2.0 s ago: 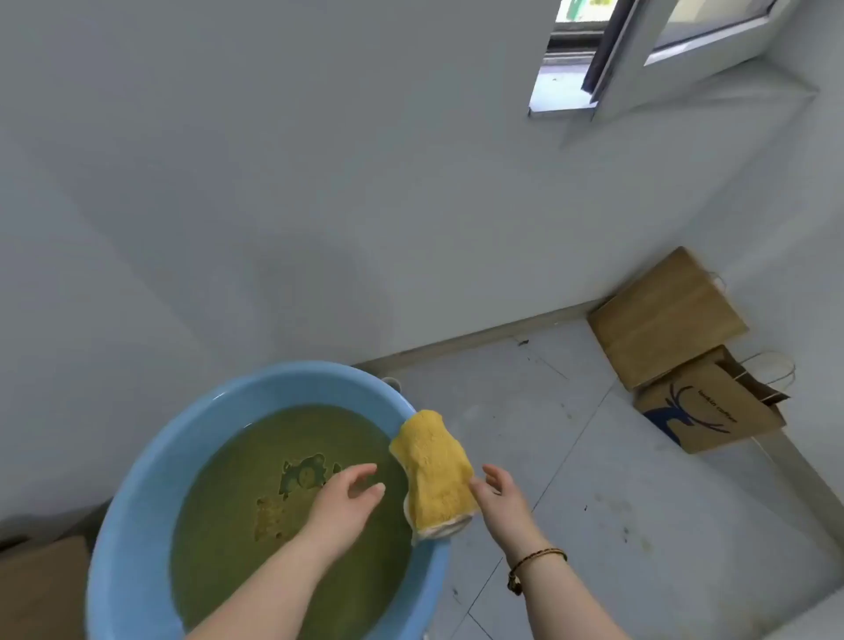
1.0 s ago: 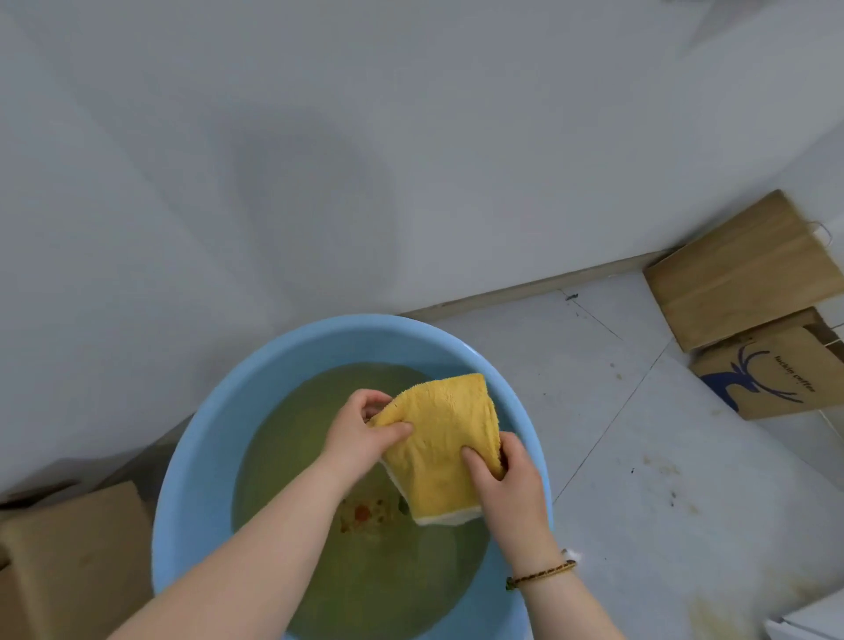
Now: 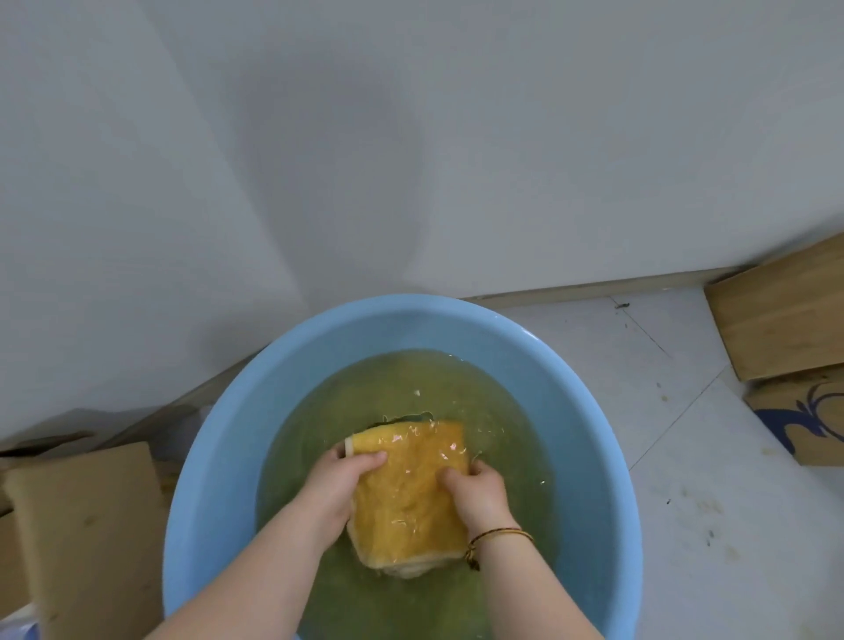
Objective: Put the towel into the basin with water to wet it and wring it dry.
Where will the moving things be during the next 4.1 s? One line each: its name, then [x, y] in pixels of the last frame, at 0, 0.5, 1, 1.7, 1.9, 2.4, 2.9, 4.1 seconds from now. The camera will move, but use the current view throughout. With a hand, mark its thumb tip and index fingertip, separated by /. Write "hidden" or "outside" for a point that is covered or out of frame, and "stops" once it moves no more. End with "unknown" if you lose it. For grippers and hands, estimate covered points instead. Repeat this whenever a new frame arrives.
yellow towel: [407, 495] [407, 456] [419, 450] [394, 455] [390, 458] [416, 464] [420, 453] [388, 445]
left hand: [391, 453]/[379, 441] [410, 429]/[411, 425] [413, 372]/[357, 374] [389, 322]/[417, 416] [400, 363]/[443, 419] [425, 555]/[408, 530] [393, 454]/[404, 420] [415, 349]/[392, 377]
right hand: [440, 466]/[451, 456] [394, 535]/[394, 463] [411, 503]/[427, 462] [382, 489]/[380, 441] [415, 461]/[410, 440] [463, 465]/[436, 409] [454, 458]/[451, 464] [354, 532]/[382, 530]

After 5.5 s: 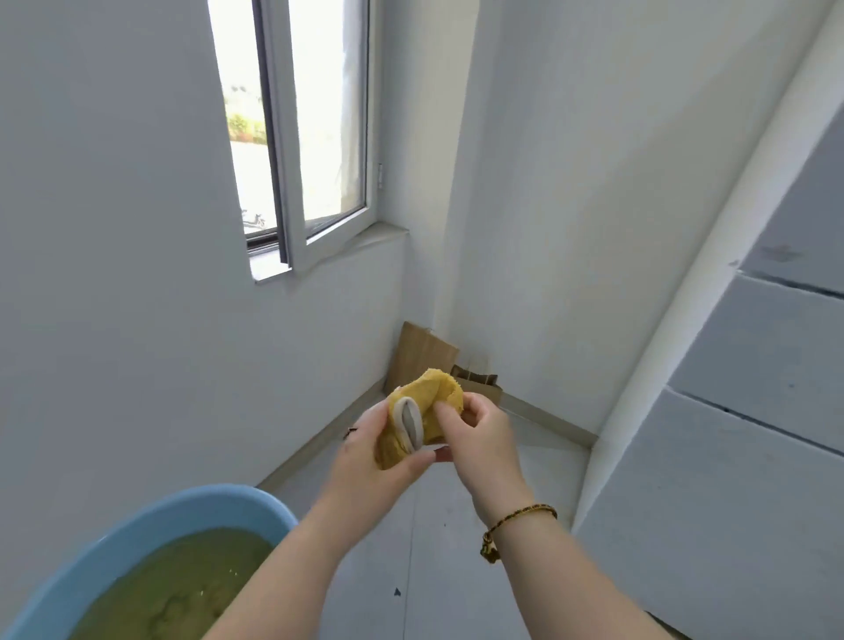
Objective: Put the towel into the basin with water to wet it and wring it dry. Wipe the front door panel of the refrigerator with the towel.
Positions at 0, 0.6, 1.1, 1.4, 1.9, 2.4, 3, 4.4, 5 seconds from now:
yellow towel: [421, 414] outside outside outside outside outside outside outside outside
left hand: [434, 441]/[423, 398] outside outside outside outside outside outside outside outside
right hand: [432, 397]/[426, 403] outside outside outside outside outside outside outside outside

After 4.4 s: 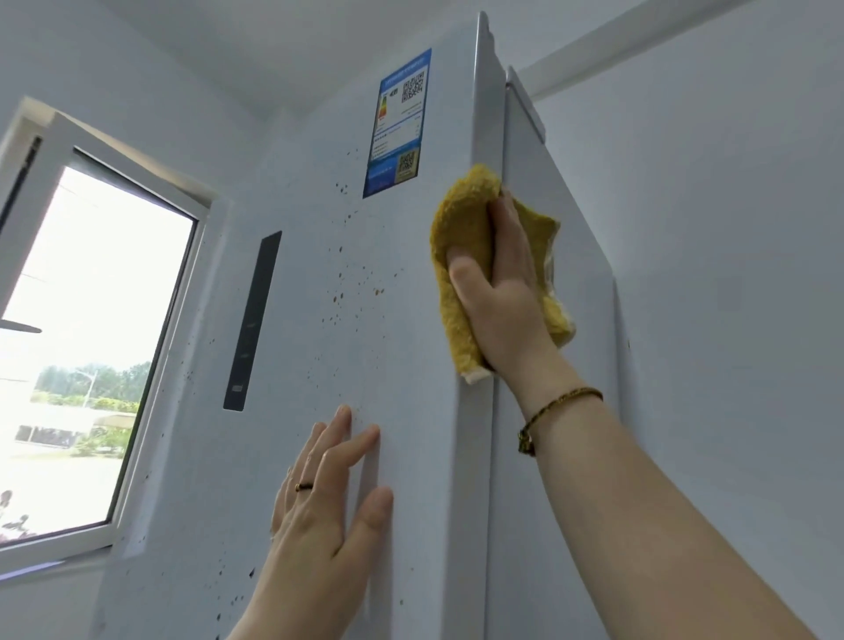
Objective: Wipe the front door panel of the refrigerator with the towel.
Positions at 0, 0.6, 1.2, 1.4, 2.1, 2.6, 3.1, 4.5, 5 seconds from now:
yellow towel: [491, 264] [494, 276] [458, 187] [458, 184] [419, 143] [324, 163] [258, 221] [188, 312] [191, 333]
left hand: [389, 507]/[383, 419] [395, 505]/[389, 417] [254, 463]/[274, 401] [237, 437]/[248, 387] [184, 360]/[179, 336] [168, 377]/[173, 349] [148, 379]/[158, 354] [136, 395]/[150, 374] [140, 414]/[139, 384]
right hand: [452, 248]/[487, 179] [454, 258]/[488, 190] [368, 205]/[373, 157] [370, 206]/[377, 150] [365, 149]/[396, 98] [280, 182]/[306, 134] [221, 239]/[235, 198] [157, 324]/[167, 292] [160, 352]/[166, 316]

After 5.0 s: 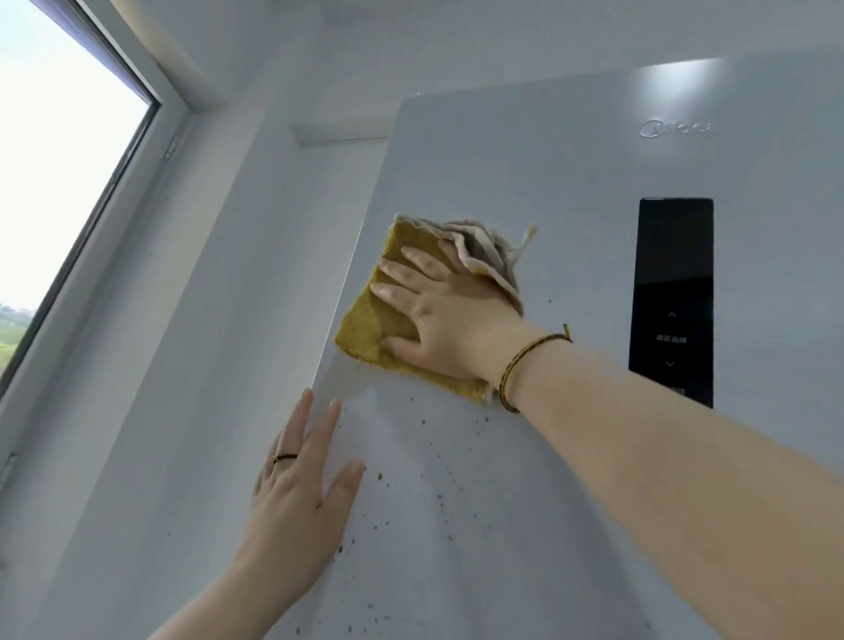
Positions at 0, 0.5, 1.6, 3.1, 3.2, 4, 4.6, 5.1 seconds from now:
yellow towel: [430, 306] [515, 269] outside hidden hidden outside outside outside
left hand: [367, 437]/[339, 376] [458, 483]/[438, 463] outside/[755, 565] outside outside outside outside [567, 631]/[533, 529]
right hand: [379, 327]/[371, 265] [463, 285]/[460, 220] outside unknown

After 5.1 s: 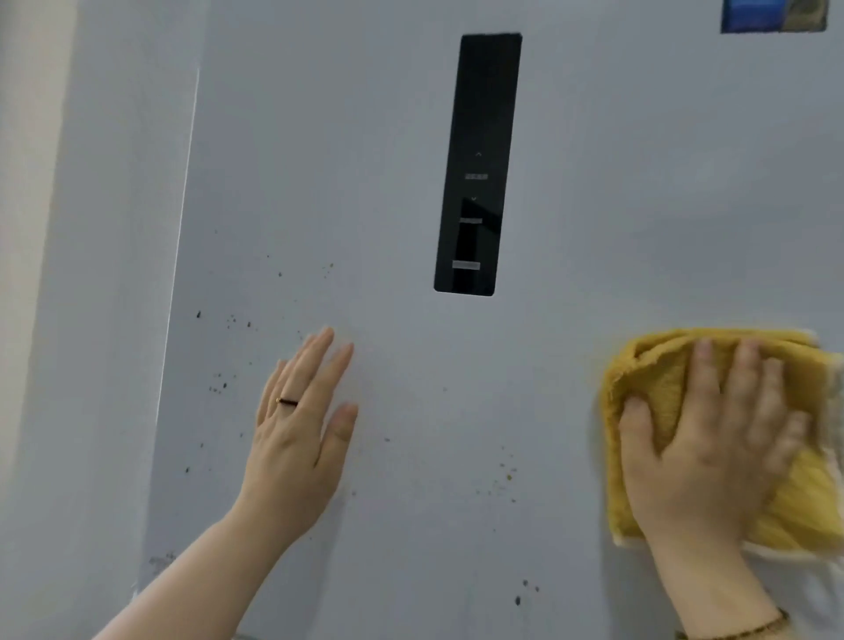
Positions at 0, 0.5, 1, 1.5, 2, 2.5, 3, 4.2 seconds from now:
yellow towel: [725, 442] [526, 419] [399, 382] [345, 309] [246, 292] [216, 456] [207, 562] [325, 563]
left hand: [359, 389]/[355, 337] [213, 398]/[184, 350] [198, 407]/[160, 356] [140, 394]/[156, 360] [122, 394]/[158, 379] [93, 378]/[160, 379] [100, 395]/[143, 383] [262, 503]/[279, 460]
right hand: [632, 395]/[701, 342] [454, 406]/[481, 340] [335, 389]/[353, 330] [291, 327]/[292, 268] [193, 318]/[205, 287] [174, 488]/[168, 444] [172, 600]/[136, 565] [278, 596]/[277, 534]

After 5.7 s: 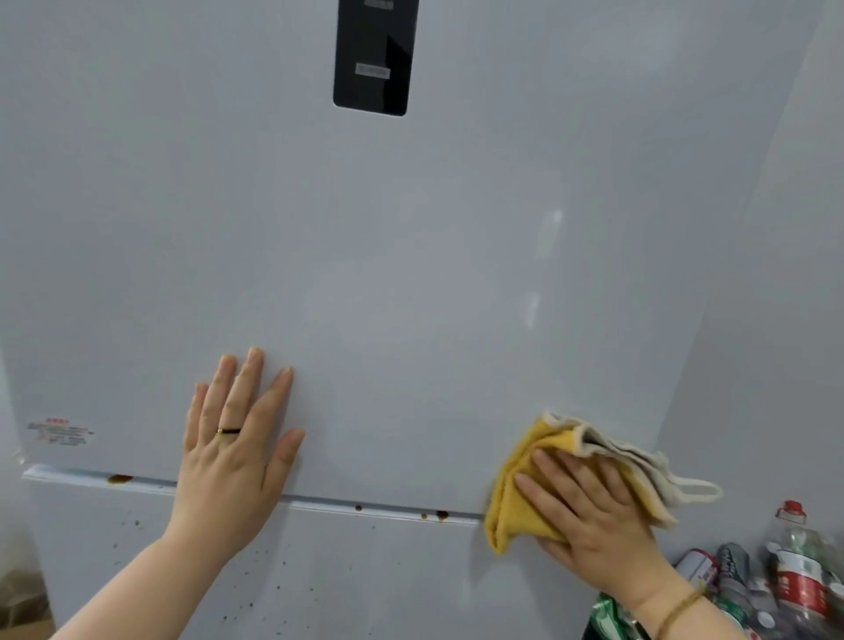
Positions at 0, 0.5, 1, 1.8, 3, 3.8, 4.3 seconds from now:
yellow towel: [578, 482] [412, 410] [190, 346] [82, 433] [133, 37] [116, 361] [178, 197]
left hand: [302, 416]/[290, 366] [134, 380]/[91, 331] [9, 381]/outside [55, 337]/[24, 350] outside outside outside
right hand: [522, 508]/[511, 453] [348, 432]/[369, 358] [145, 369]/[118, 316] [80, 310]/[67, 336] [31, 59]/outside [52, 385]/[42, 318] [86, 214]/[101, 142]

